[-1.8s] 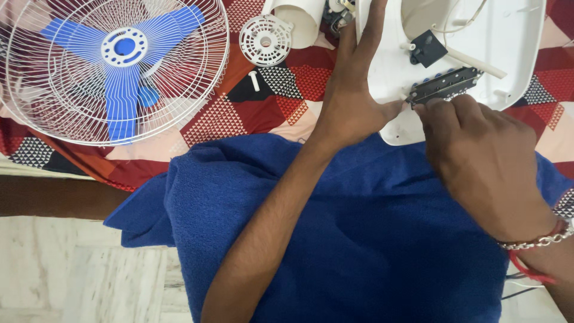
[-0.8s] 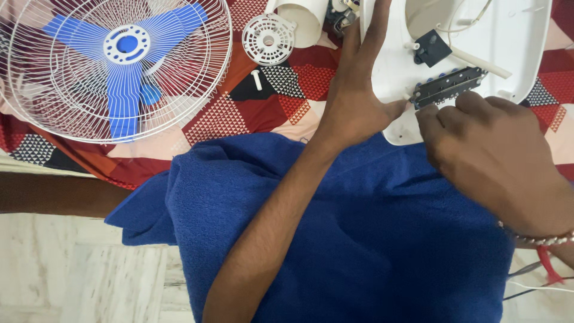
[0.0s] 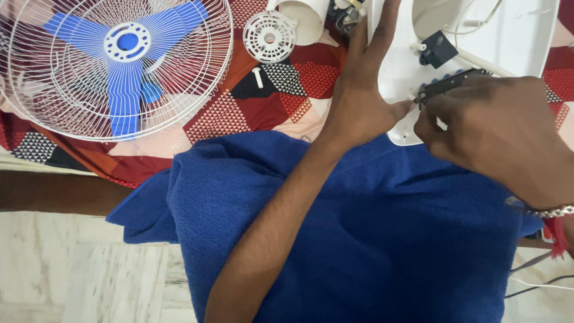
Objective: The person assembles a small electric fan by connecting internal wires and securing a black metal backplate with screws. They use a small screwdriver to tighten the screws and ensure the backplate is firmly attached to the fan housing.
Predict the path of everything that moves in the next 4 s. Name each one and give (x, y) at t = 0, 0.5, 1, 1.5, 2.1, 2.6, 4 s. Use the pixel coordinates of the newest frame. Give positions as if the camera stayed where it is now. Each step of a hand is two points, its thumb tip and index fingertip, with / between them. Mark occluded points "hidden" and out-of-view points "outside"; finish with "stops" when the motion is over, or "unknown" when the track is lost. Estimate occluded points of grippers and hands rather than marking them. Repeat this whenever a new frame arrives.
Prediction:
small blue screwdriver: hidden (440, 120) (447, 123) (442, 122) (447, 129) hidden hidden
left hand: (415, 103)/outside (414, 105)/outside (413, 104)/outside (413, 104)/outside (416, 103)/outside (416, 105)/(393, 1) (403, 101)/(391, 2)
right hand: (424, 123)/(439, 127) (430, 125)/(451, 124) (429, 109)/(443, 113) (430, 122)/(444, 123) (431, 112)/(441, 130) (441, 111)/(445, 101) (430, 119)/(434, 119)

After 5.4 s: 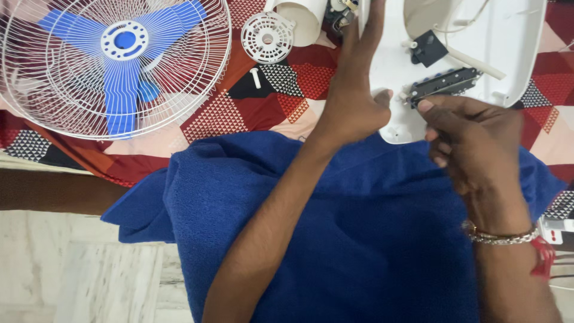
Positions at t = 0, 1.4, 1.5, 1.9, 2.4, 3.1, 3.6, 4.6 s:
left hand: (390, 93)/outside (403, 100)/(403, 3) (400, 98)/(394, 4) (396, 97)/outside (401, 107)/(377, 1) (400, 110)/(377, 3) (400, 111)/(376, 5) (397, 109)/(377, 11)
right hand: (428, 108)/(424, 110) (421, 116)/(434, 80) (417, 112)/(425, 82) (403, 126)/(456, 93) (424, 115)/(438, 115) (417, 115)/(433, 119) (416, 119)/(427, 108) (416, 111)/(423, 112)

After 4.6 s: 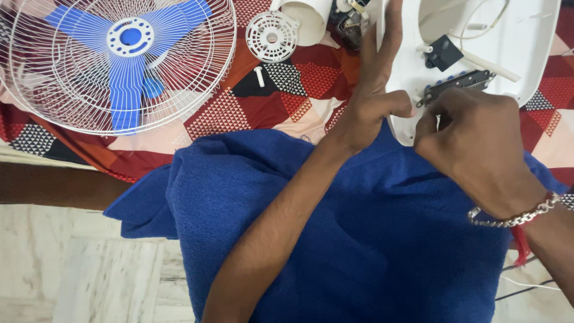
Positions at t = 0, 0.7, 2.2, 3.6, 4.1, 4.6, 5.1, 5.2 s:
white plastic fan base housing: (468, 52) (466, 53) (475, 51) (463, 42) (445, 69) (439, 71) (430, 90) (439, 93)
black vented metal backplate: hidden hidden hidden (523, 54) (523, 54) (533, 40) outside outside
left hand: (410, 111)/(392, 12) (411, 112)/(392, 10) (415, 110)/(398, 11) (428, 93)/outside (373, 46)/outside (384, 59)/outside (387, 85)/(344, 24) (395, 89)/(364, 27)
right hand: (429, 113)/(436, 114) (425, 122)/(440, 119) (449, 112)/(440, 108) (525, 114)/(527, 118) (483, 88)/(507, 95) (560, 62)/(554, 65) outside outside

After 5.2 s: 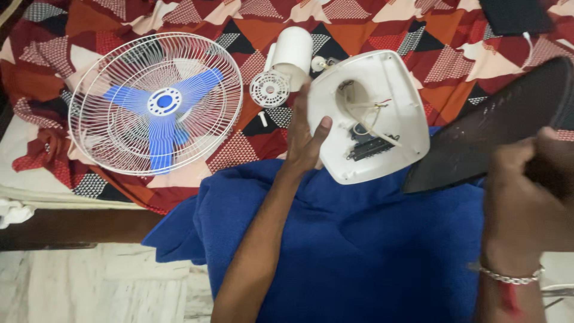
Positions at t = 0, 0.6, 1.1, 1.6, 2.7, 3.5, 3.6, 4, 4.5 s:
white plastic fan base housing: (368, 117) (366, 115) (353, 104) (358, 100) (368, 65) (371, 68) (370, 67) (369, 60) (368, 52)
black vented metal backplate: (491, 126) (399, 135) (371, 111) (382, 86) (373, 57) (375, 59) (374, 58) (379, 58) (436, 74)
left hand: (332, 117)/(306, 78) (357, 157)/(344, 106) (319, 110)/(320, 94) (317, 106)/(286, 80) (346, 105)/(302, 67) (336, 102)/(301, 71) (333, 101)/(300, 70) (330, 102)/(298, 70) (312, 104)/(294, 69)
right hand: (526, 160)/(512, 169) (333, 109)/(335, 106) (446, 111)/(481, 89) (414, 110)/(447, 79) (414, 89)/(440, 67) (419, 91)/(443, 65) (425, 91)/(444, 65) (414, 136)/(451, 83) (525, 57)/(521, 41)

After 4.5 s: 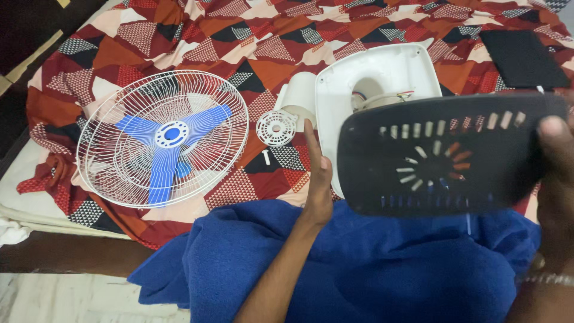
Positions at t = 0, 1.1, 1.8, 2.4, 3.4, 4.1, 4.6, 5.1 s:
white plastic fan base housing: (378, 112) (380, 122) (384, 127) (382, 131) hidden hidden hidden hidden
black vented metal backplate: (448, 154) (381, 119) (384, 125) (384, 132) (369, 128) (372, 131) (373, 127) (373, 123)
small silver screw: hidden (447, 184) (447, 184) (447, 184) (447, 184) (458, 175) (468, 167) (431, 175)
left hand: (323, 157)/(307, 121) (351, 161)/(334, 140) (356, 165)/(316, 127) (356, 165)/(316, 130) (363, 163)/(316, 126) (367, 166)/(321, 124) (367, 160)/(329, 123) (367, 155)/(321, 119)
right hand: (535, 129)/(530, 114) (435, 98)/(458, 73) (421, 138)/(451, 108) (437, 139)/(455, 120) (505, 172)/(505, 170) (447, 182)/(451, 176) (472, 171)/(474, 166) (434, 177)/(440, 176)

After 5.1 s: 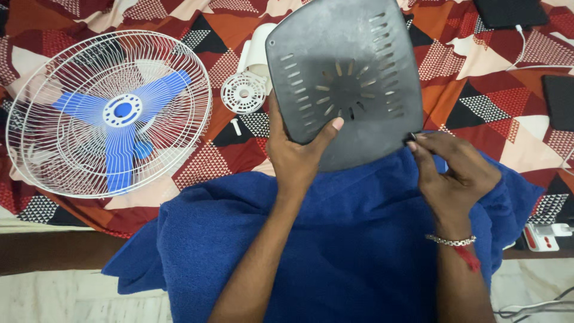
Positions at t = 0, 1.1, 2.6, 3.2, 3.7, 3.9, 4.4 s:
black vented metal backplate: (344, 81) (351, 86) (356, 75) (367, 69) stops
small silver screw: (413, 136) (411, 139) (431, 111) (441, 103) stops
small silver screw: hidden hidden hidden (376, 151) (353, 153) stops
left hand: (340, 122)/(281, 80) (347, 125)/(286, 83) (320, 123)/(291, 77) (325, 116)/(316, 84) stops
right hand: (416, 140)/(423, 139) (415, 139)/(420, 121) (434, 161)/(436, 157) (382, 153)/(385, 143) (361, 155)/(361, 149) (355, 154)/(363, 145) (355, 152)/(362, 150)

